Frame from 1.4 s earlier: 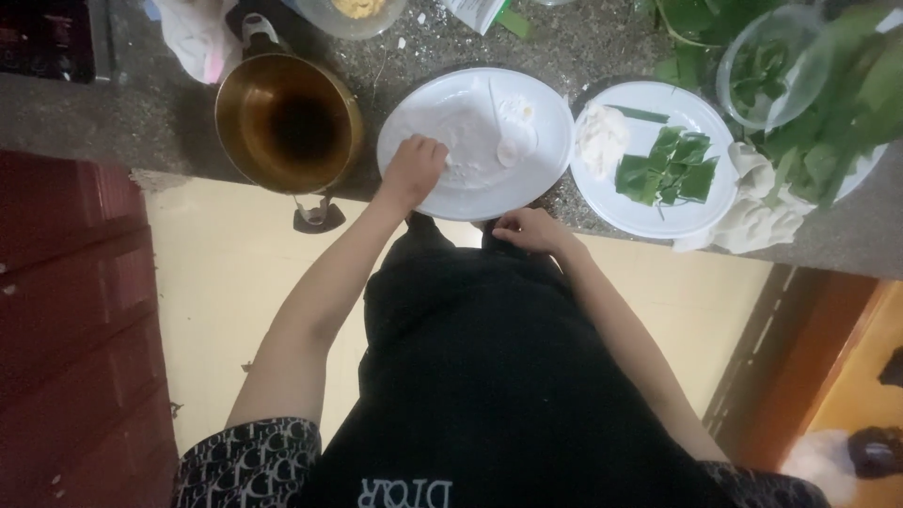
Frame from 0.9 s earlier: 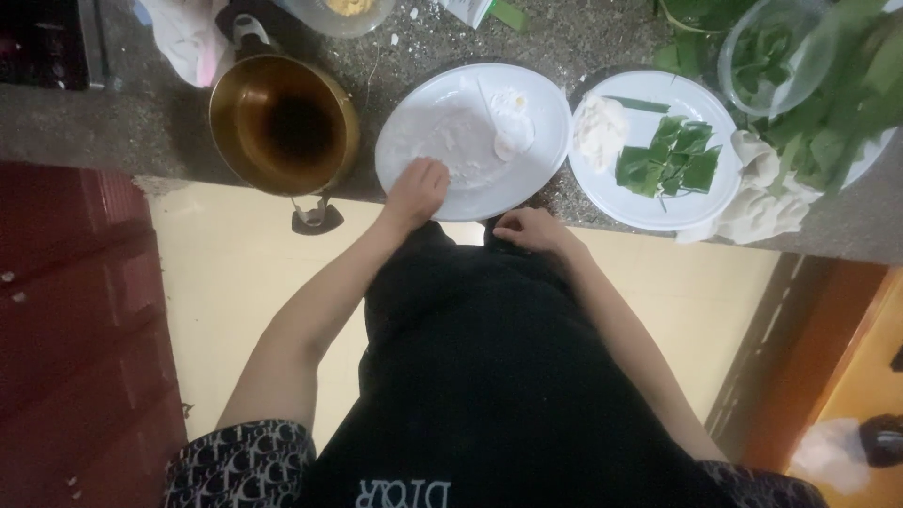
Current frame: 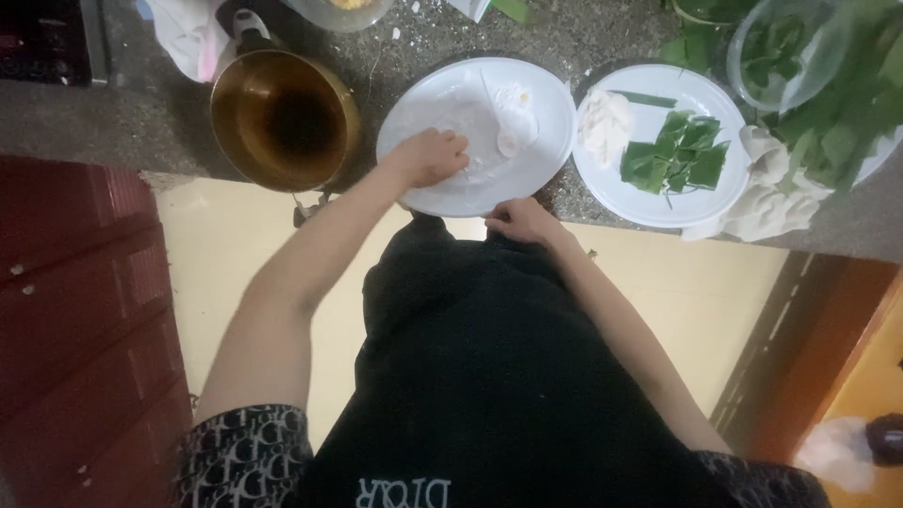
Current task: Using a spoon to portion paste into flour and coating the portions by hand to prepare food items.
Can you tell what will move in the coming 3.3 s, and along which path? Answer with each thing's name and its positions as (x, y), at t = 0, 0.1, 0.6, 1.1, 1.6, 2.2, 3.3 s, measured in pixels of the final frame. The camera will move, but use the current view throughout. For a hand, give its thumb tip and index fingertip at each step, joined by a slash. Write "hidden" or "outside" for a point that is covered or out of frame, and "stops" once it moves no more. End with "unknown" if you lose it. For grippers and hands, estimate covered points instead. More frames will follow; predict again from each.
flour-coated white dough portion: (461, 157) (443, 154) (438, 153) (444, 165) (446, 157) (457, 146) (447, 152)
left hand: (453, 167)/(452, 163) (439, 162)/(437, 161) (439, 170)/(439, 146) (442, 168)/(445, 169) (455, 169)/(447, 141) (450, 165)/(456, 145) (440, 162)/(435, 152)

